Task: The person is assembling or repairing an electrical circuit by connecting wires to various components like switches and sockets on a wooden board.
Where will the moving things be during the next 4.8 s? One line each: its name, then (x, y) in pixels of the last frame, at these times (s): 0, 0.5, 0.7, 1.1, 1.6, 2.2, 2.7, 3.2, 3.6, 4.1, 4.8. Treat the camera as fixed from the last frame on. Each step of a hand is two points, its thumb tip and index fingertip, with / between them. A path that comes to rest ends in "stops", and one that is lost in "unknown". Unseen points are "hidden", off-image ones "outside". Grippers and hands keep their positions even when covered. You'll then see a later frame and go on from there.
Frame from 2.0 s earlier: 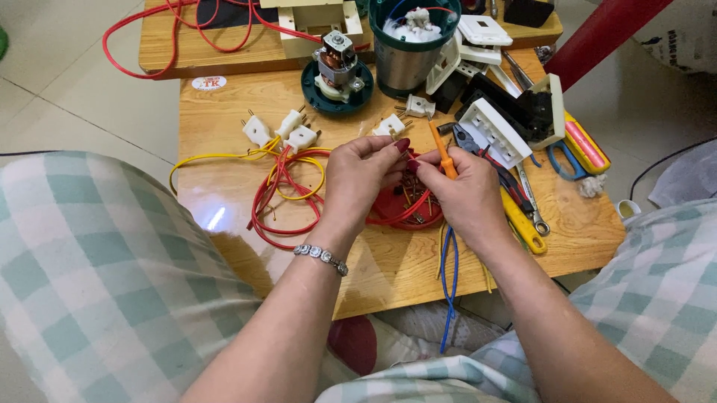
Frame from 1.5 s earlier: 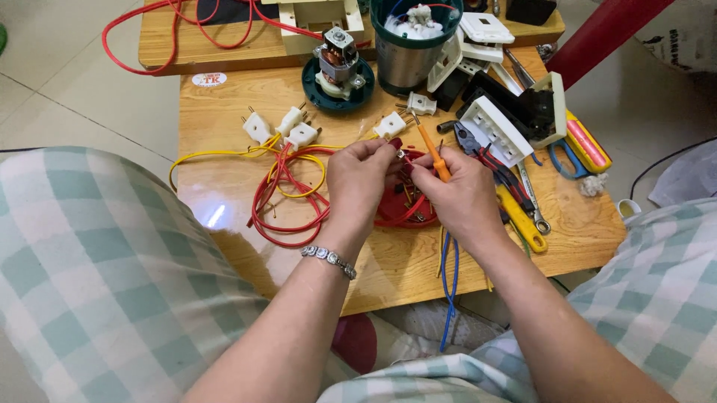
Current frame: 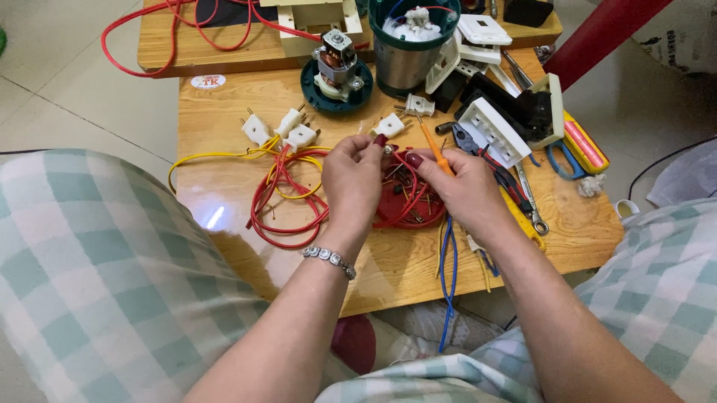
orange tester screwdriver: (443, 163) (428, 161) (411, 172) (411, 172) (412, 174) (407, 173) (415, 175) (426, 184) (410, 173) (408, 171) (416, 175)
left hand: (379, 148)/(382, 142) (363, 146)/(366, 142) (365, 146)/(368, 141) (372, 148)/(377, 143) (374, 150)/(379, 144) (381, 150)/(386, 145) (383, 149)/(387, 141) (383, 148)/(390, 140) (383, 148)/(389, 140) (383, 148)/(389, 141) (383, 145)/(385, 136)
right hand: (407, 167)/(411, 170) (430, 170)/(416, 152) (420, 185)/(405, 167) (419, 185)/(408, 169) (418, 183)/(409, 171) (420, 183)/(416, 177) (418, 190)/(411, 183) (422, 198)/(417, 176) (427, 182)/(415, 181) (422, 186)/(410, 183) (417, 190)/(410, 176)

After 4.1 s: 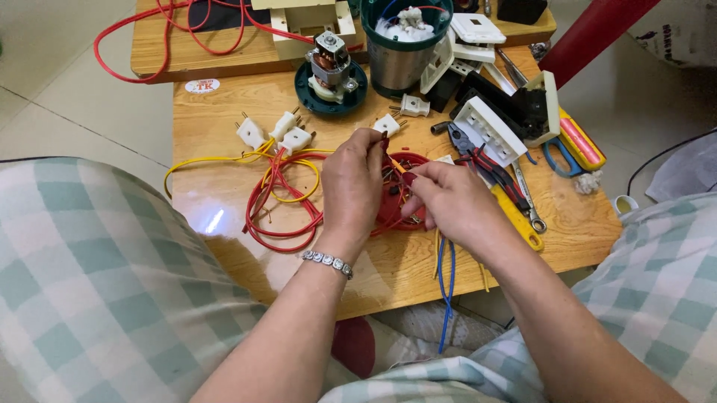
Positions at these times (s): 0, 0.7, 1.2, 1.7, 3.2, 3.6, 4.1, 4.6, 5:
orange tester screwdriver: (403, 171) (411, 175) (407, 173) (407, 177) (416, 182) (408, 183) (403, 178) (421, 193) (418, 196)

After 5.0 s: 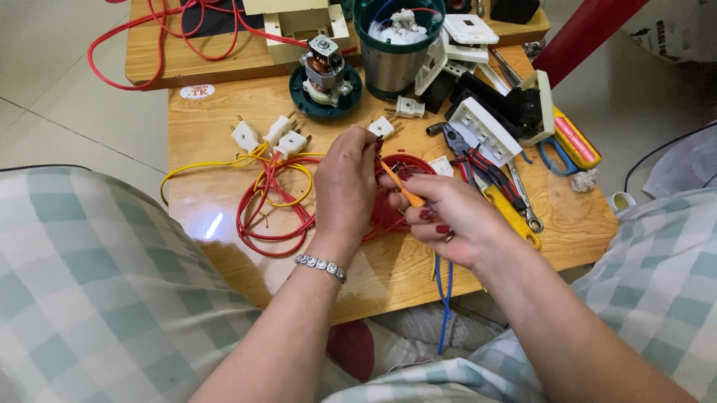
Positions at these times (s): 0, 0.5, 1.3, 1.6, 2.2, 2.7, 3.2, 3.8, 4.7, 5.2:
orange tester screwdriver: (412, 197) (397, 177) (393, 174) (412, 196) (410, 196) (409, 198) (396, 182) (413, 195) (444, 139) (443, 139)
small metal plug pin: (379, 153) (375, 151) (378, 152) (378, 150) (376, 150) (378, 151) (376, 151) (376, 152) (420, 153) (424, 153)
left hand: (371, 149)/(376, 145) (367, 146)/(372, 140) (371, 146)/(376, 141) (370, 145)/(376, 139) (368, 143)/(375, 138) (369, 146)/(375, 140) (369, 146)/(374, 140) (368, 147)/(376, 143) (412, 162)/(420, 157) (410, 161)/(408, 154)
right hand: (406, 179)/(393, 180) (406, 188)/(391, 173) (401, 188)/(393, 172) (403, 176)/(394, 171) (399, 179)/(389, 167) (400, 181)/(391, 166) (390, 196)/(390, 168) (406, 179)/(394, 174) (420, 142)/(424, 149) (429, 144)/(432, 155)

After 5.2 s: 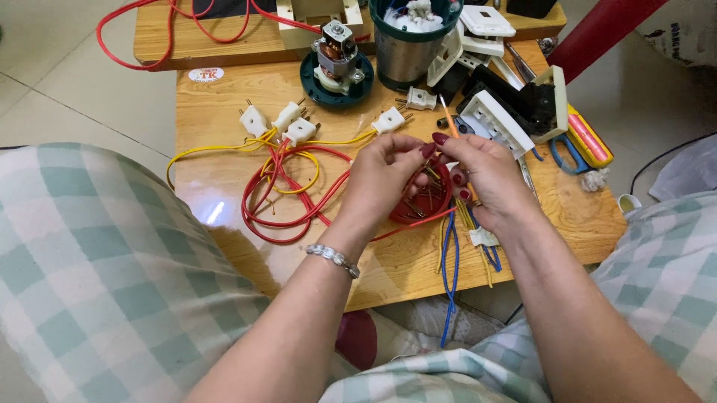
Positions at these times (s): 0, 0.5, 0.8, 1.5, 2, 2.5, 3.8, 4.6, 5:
orange tester screwdriver: (455, 133) (472, 126) (471, 126) (464, 135) (461, 136) stops
left hand: (421, 154)/(418, 147) (420, 168)/(424, 150) (418, 167)/(426, 151) (407, 161)/(415, 145) (398, 154)/(419, 139) (403, 154)/(417, 141) (411, 161)/(412, 144) (403, 157)/(412, 149) (400, 154)/(410, 144)
right hand: (441, 138)/(443, 149) (455, 124)/(453, 134) (455, 130)/(451, 138) (446, 136)/(444, 146) (445, 139)/(444, 151) (445, 139)/(444, 149) (443, 137)/(441, 146) stops

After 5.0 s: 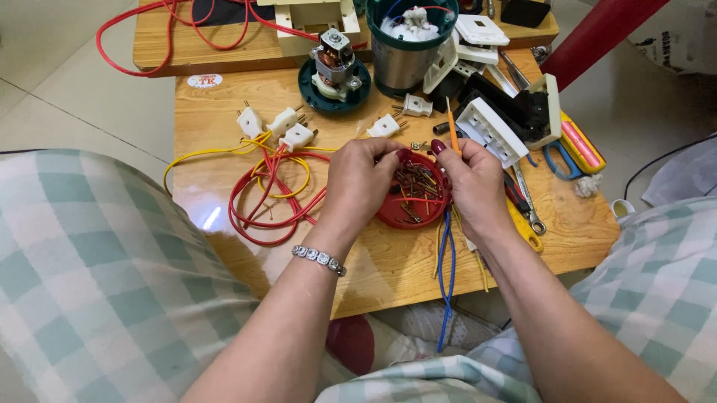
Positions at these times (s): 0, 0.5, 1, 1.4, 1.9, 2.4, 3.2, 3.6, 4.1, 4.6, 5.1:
right hand: (436, 143)/(434, 150) (428, 144)/(428, 152) (424, 146)/(424, 153) (426, 143)/(425, 151) (428, 143)/(425, 153) (431, 145)/(427, 154) (426, 144)/(425, 153) (423, 145)/(422, 152) (427, 143)/(422, 163) (422, 145)/(422, 154) (428, 147)/(429, 154)

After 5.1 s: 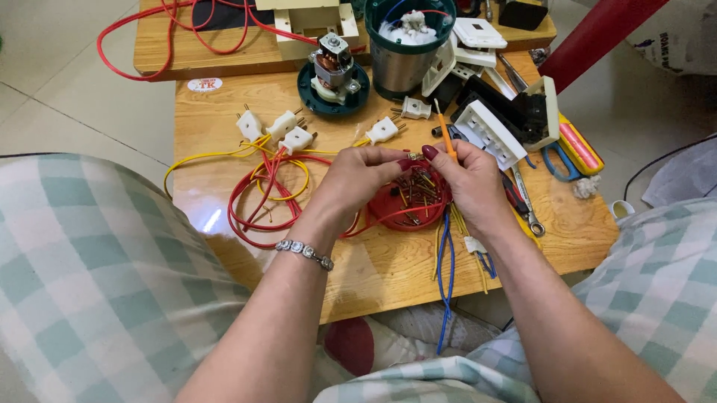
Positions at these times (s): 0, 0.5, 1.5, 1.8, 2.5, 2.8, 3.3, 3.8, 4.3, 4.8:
orange tester screwdriver: (450, 150) (451, 152) (451, 144) (409, 164) (403, 168) (405, 170) (407, 181) (420, 187) (412, 179) (420, 189)
small metal plug pin: (417, 157) (416, 157) (408, 146) (378, 128) (382, 132) (384, 136) stops
left hand: (401, 171)/(404, 158) (401, 165)/(408, 156) (395, 150)/(396, 143) (360, 135)/(358, 129) (365, 138)/(371, 127) (368, 137)/(373, 129) (367, 139)/(374, 131) (371, 139)/(376, 131) stops
right hand: (427, 149)/(427, 156) (424, 150)/(426, 155) (424, 144)/(433, 136) (406, 180)/(402, 146) (409, 184)/(399, 158) (409, 184)/(397, 161) (410, 178)/(401, 163) (418, 170)/(401, 164) (405, 174)/(399, 163) (410, 168)/(398, 166)

